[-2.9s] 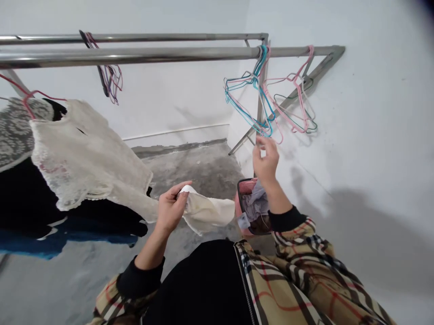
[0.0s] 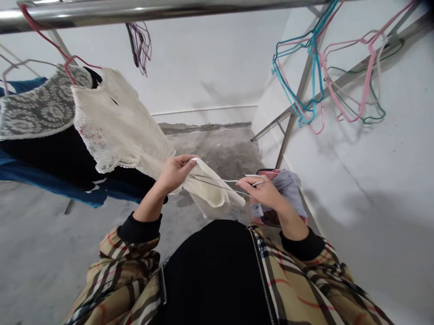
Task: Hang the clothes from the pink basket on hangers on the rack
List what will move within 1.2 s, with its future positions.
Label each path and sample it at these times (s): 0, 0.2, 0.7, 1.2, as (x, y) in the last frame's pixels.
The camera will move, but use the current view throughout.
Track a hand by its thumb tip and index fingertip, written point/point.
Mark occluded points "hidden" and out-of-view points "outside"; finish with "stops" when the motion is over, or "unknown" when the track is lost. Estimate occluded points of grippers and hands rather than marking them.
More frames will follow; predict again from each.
white wire hanger: (227, 185) (230, 188) (225, 183) (215, 171)
left hand: (197, 162)/(201, 161) (196, 161)/(199, 161) (221, 180)/(226, 177) (208, 169)/(210, 163)
right hand: (239, 182)/(236, 189) (243, 187)/(240, 195) (225, 185)/(223, 191) (235, 180)/(236, 171)

